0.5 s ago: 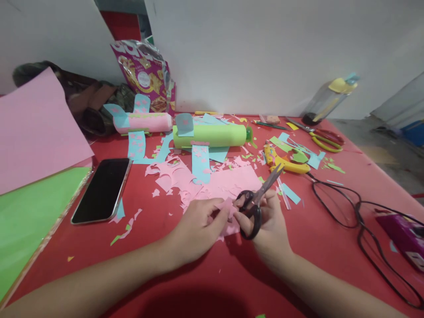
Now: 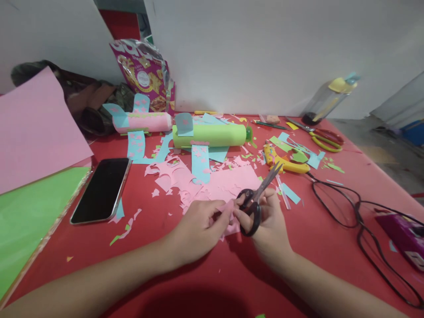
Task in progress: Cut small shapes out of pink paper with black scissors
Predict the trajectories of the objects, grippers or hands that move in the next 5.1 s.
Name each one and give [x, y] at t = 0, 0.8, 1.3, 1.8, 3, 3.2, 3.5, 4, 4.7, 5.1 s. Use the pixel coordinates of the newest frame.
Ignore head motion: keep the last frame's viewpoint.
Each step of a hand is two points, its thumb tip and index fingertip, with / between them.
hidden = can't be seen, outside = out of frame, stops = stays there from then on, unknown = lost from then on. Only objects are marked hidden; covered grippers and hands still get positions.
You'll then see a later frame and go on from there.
black-handled scissors: [256, 196] [253, 196] [255, 195] [256, 194] [254, 196] [253, 195] [251, 196] [251, 194] [236, 201] [229, 214]
small pink paper piece: [230, 207] [230, 206] [230, 204] [231, 206] [229, 204] [231, 206] [230, 208] [231, 205] [215, 181] [214, 179]
left hand: [235, 206]/[233, 232] [225, 202]/[216, 222] [231, 203]/[225, 221] [232, 206]/[225, 224] [230, 203]/[224, 221] [232, 209]/[227, 225] [232, 210]/[228, 225] [233, 208]/[226, 223] [216, 185]/[211, 200] [215, 183]/[211, 198]
right hand: [235, 208]/[256, 203] [233, 207]/[254, 202] [236, 205]/[255, 202] [236, 203]/[255, 200] [234, 209]/[256, 204] [233, 208]/[255, 201] [230, 210]/[252, 202] [234, 207]/[254, 200] [225, 219]/[243, 207] [232, 239]/[231, 221]

